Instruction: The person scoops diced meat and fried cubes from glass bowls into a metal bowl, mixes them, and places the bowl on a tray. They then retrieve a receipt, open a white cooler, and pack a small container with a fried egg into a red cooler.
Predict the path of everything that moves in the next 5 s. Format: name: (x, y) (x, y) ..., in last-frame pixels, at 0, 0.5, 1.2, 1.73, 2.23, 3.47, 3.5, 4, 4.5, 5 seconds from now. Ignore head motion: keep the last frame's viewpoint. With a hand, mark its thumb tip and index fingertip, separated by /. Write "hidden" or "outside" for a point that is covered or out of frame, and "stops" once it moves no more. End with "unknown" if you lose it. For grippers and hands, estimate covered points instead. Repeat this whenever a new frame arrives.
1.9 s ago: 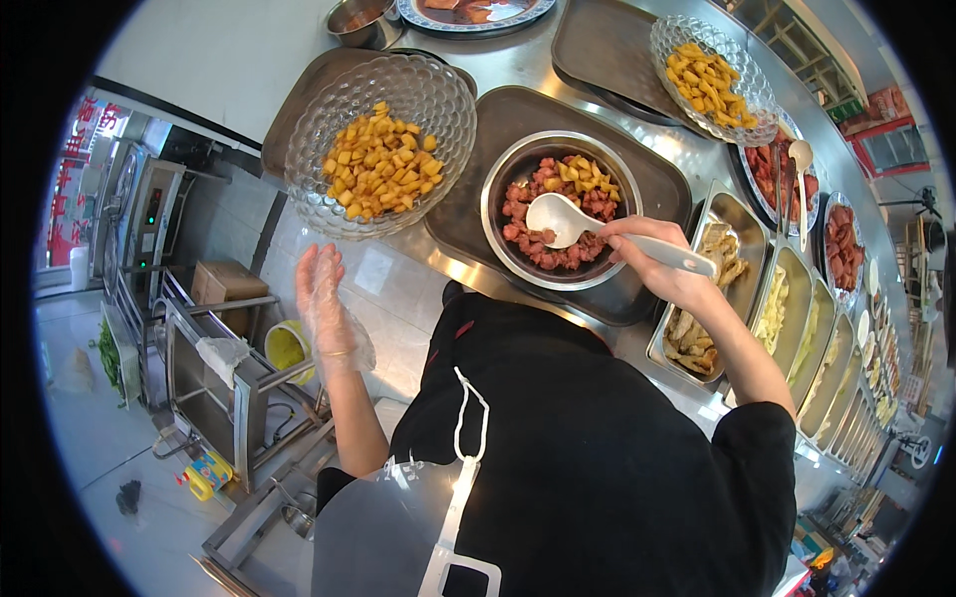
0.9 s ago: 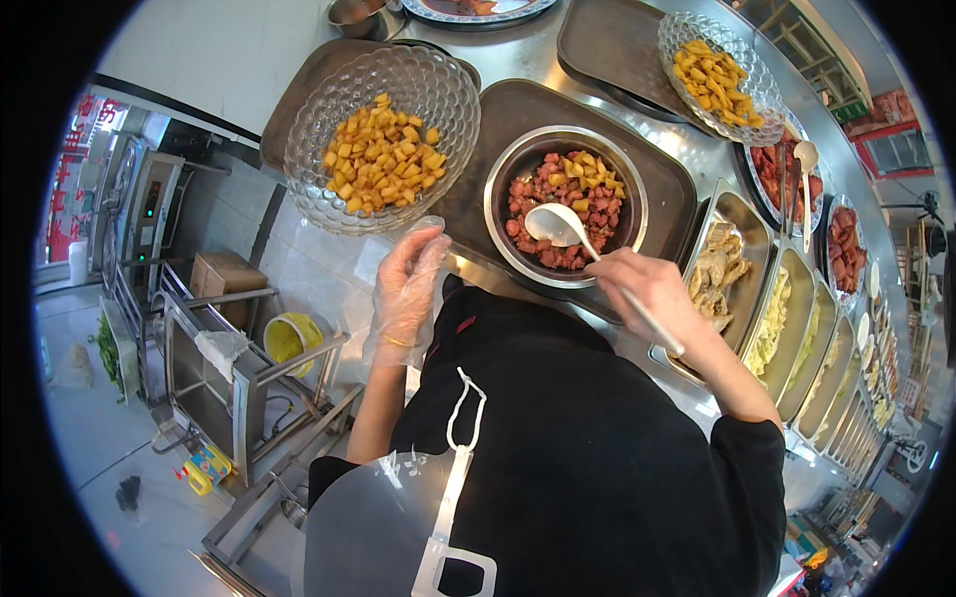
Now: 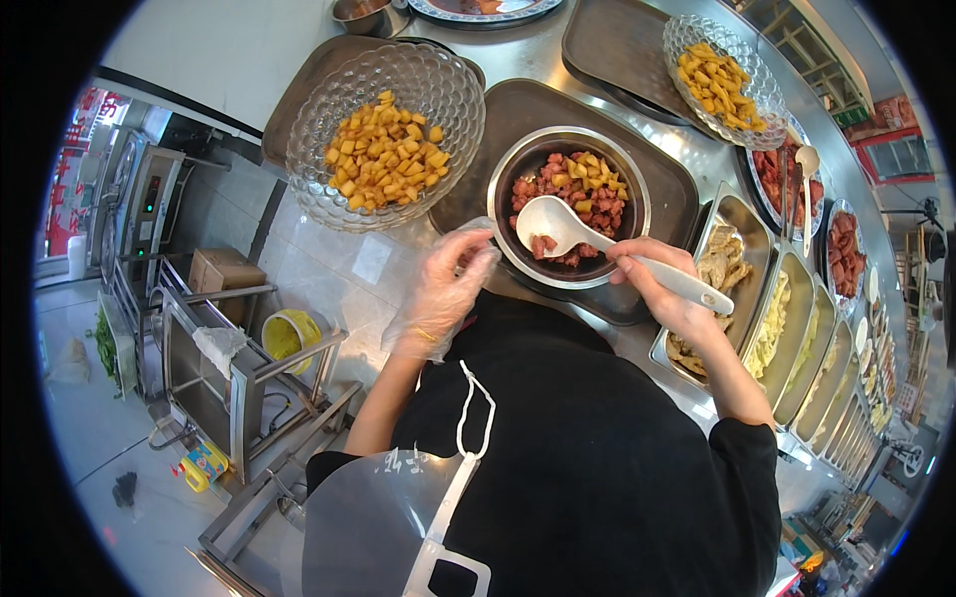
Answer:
white plastic ladle: (605, 245) (607, 244) (634, 215) (580, 188) (450, 94) (425, 160) (423, 159) (537, 151) (628, 197) (441, 94)
piece of red diced meat: (544, 243) (541, 243) (498, 235) (383, 587) hidden hidden hidden hidden hidden hidden
left hand: (493, 259)/(489, 234) (535, 256)/(539, 241) (483, 252)/(486, 237) (356, 567)/(375, 564) (225, 542)/(229, 551) (344, 181)/(356, 170) (344, 180)/(355, 168) (335, 182)/(348, 176) (325, 179)/(346, 175) (339, 180)/(351, 172)
right hand: (626, 261)/(613, 255) (628, 264)/(612, 255) (638, 252)/(632, 235) (604, 225)/(590, 210) (460, 112)/(452, 104) (434, 149)/(429, 150) (433, 150)/(428, 152) (568, 162)/(559, 155) (615, 225)/(612, 206) (447, 120)/(436, 108)

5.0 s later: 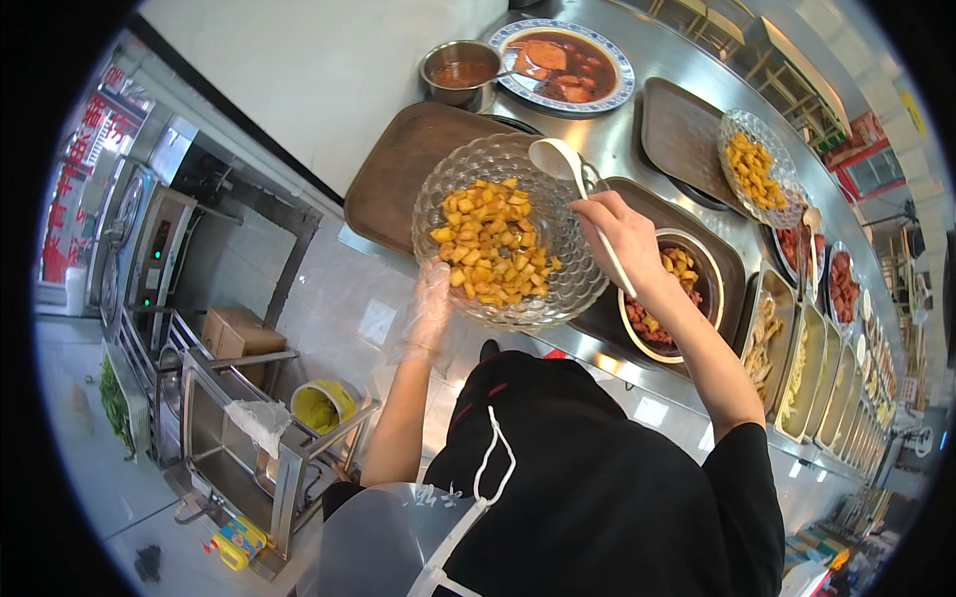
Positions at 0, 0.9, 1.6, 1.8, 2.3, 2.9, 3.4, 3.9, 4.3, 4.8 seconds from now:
white plastic ladle: (584, 197) (570, 243) (723, 301) (713, 317) (694, 320) (598, 239) (548, 261) (633, 274) (706, 343) (719, 360)
large glass bowl of fried cubes: (511, 233) (515, 231) (512, 230) (512, 229) (512, 230) (514, 231) (517, 229) (516, 240) (514, 250) (512, 262)
left hand: (442, 262)/(443, 253) (445, 259)/(451, 251) (432, 262)/(442, 255) (432, 263)/(441, 253) (428, 264)/(438, 254) (441, 260)/(453, 256) (444, 261)/(455, 253) (441, 274)/(445, 268) (432, 285)/(441, 276) (430, 299)/(439, 287)
right hand: (588, 222)/(580, 210) (588, 238)/(574, 236) (716, 328)/(716, 316) (707, 334)/(707, 323) (692, 343)/(693, 331) (600, 266)/(597, 254) (548, 258)/(540, 259) (657, 277)/(641, 273) (706, 364)/(706, 351) (710, 384)/(711, 372)

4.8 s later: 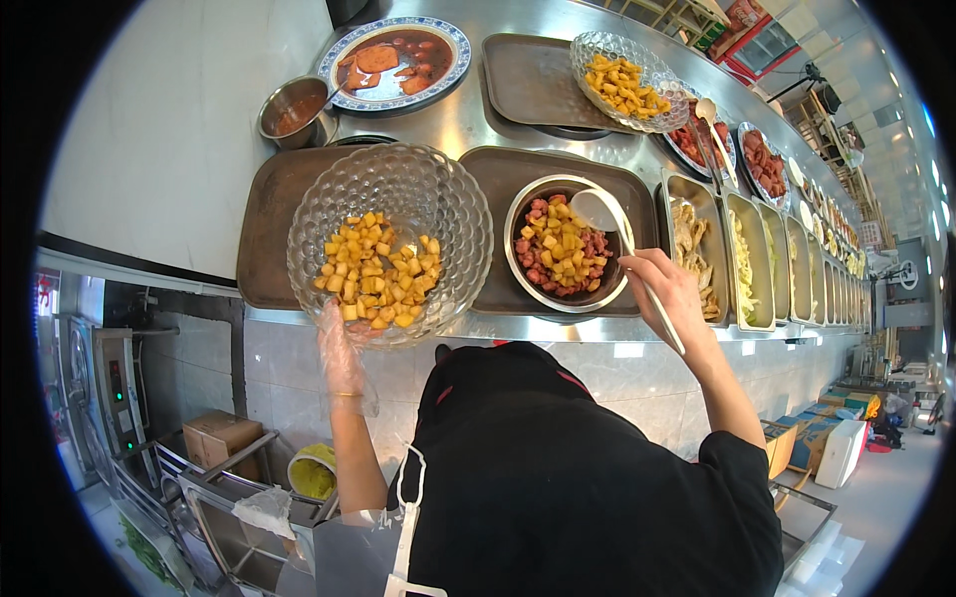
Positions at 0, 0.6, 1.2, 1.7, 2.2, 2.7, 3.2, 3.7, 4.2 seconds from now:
white plastic ladle: (630, 251) (638, 262) (461, 295) (498, 308) (643, 309) (616, 213) (416, 211) (358, 386) (345, 380)
large glass bowl of fried cubes: (390, 243) (393, 258) (402, 272) (405, 285) (405, 298) (388, 334) (391, 388) (445, 497) (580, 550)
left hand: (331, 308)/(341, 295) (356, 334)/(348, 313) (368, 345)/(355, 324) (371, 358)/(359, 337) (374, 380)/(357, 354) (418, 425)/(387, 411) (458, 431)/(431, 438) (519, 477)/(514, 500) (595, 512)/(593, 523)
right hand: (632, 278)/(627, 265) (642, 284)/(636, 272) (481, 312)/(473, 304) (524, 301)/(511, 294) (639, 324)/(636, 314) (630, 224)/(619, 213) (438, 187)/(418, 194) (347, 343)/(346, 360) (338, 351)/(341, 366)

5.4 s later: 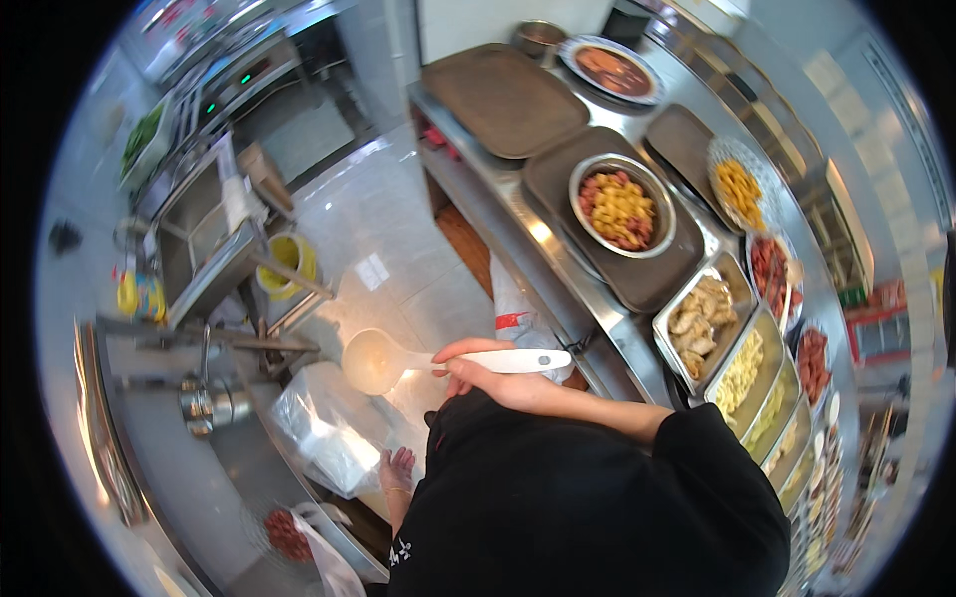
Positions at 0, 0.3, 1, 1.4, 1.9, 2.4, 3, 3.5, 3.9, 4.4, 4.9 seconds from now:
white plastic ladle: (445, 361) (634, 290) (772, 405) (765, 425) (738, 463) stops
metal mixing bowl of meat and fried cubes: (621, 206) (621, 206) (621, 206) (610, 199) (618, 228) (641, 220) (626, 240) (625, 239) (630, 254) (628, 257) (612, 270)
left hand: (379, 452)/(387, 451) (421, 366)/(427, 366) (565, 181)/(563, 177) (577, 190)/(577, 187) (585, 208)/(593, 192) (594, 189)/(610, 171) (592, 208)/(603, 189) (581, 210)/(596, 188) (585, 223)/(602, 201) (576, 230)/(592, 204) (567, 242)/(586, 217)
right hand: (453, 368)/(438, 365) (618, 316)/(601, 310) (758, 433)/(759, 416) (757, 450)/(755, 438) (694, 397)/(683, 390) (662, 273)/(660, 268) (651, 286)/(648, 286) (646, 298)/(645, 295) (651, 313)/(649, 310) (646, 323)/(645, 318) (628, 331)/(626, 326)

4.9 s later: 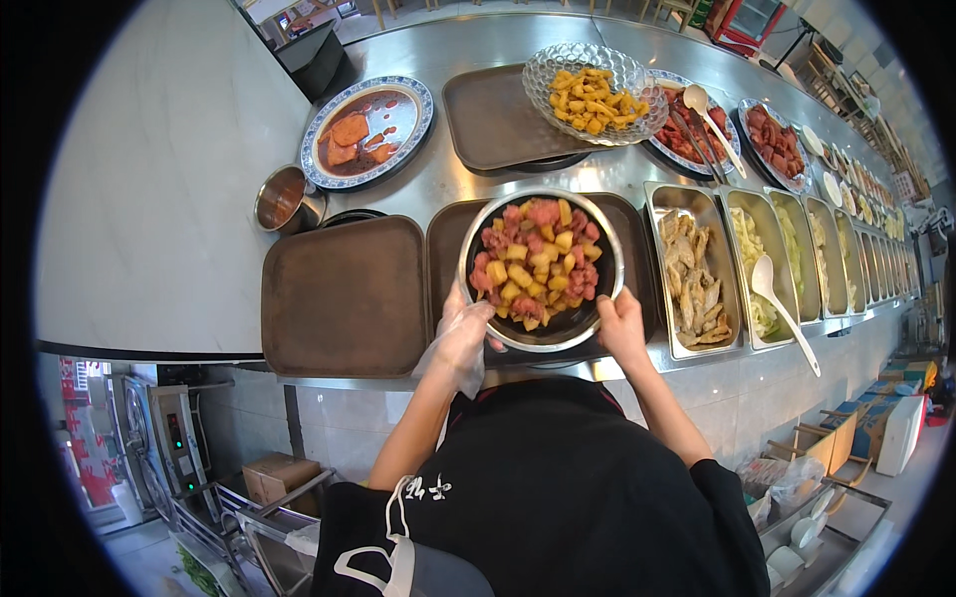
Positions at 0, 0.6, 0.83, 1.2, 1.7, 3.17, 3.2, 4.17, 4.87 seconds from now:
metal mixing bowl of meat and fried cubes: (541, 270) (543, 287) stops
left hand: (491, 306)/(482, 269) (499, 311)/(483, 278) (511, 324)/(500, 303) (534, 333)/(520, 325) (517, 298)/(518, 292) (546, 294)/(551, 282) (541, 293)/(545, 281) (520, 287)/(517, 280) (519, 303)/(526, 285)
right hand: (601, 301)/(596, 297) (597, 308)/(594, 312) stops

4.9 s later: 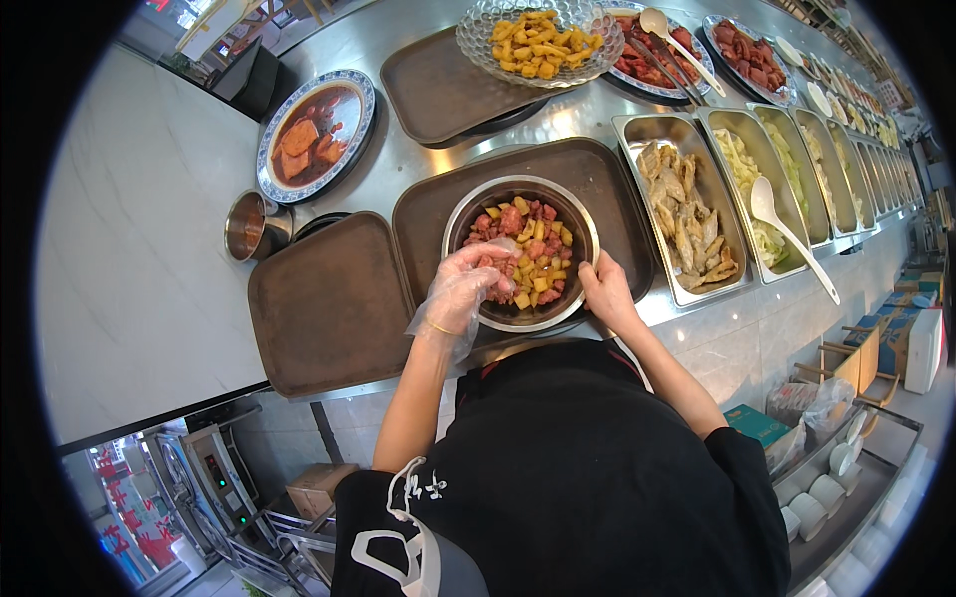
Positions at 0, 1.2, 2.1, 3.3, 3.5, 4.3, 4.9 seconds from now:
metal mixing bowl of meat and fried cubes: (520, 254) (512, 240) (512, 257) (330, 317) (330, 317) (330, 317) hidden
left hand: (497, 271)/(502, 251) (441, 272)/(438, 275) (442, 296)/(435, 306) (359, 392)/(368, 385) (409, 444)/(412, 440) (385, 524)/(371, 530) (412, 524)/(410, 528)
right hand: (584, 264)/(582, 263) (590, 256)/(584, 250) (593, 268)/(588, 269) (514, 353)/(507, 344) (506, 369)/(497, 365) (421, 475)/(422, 467) (397, 490)/(401, 483)

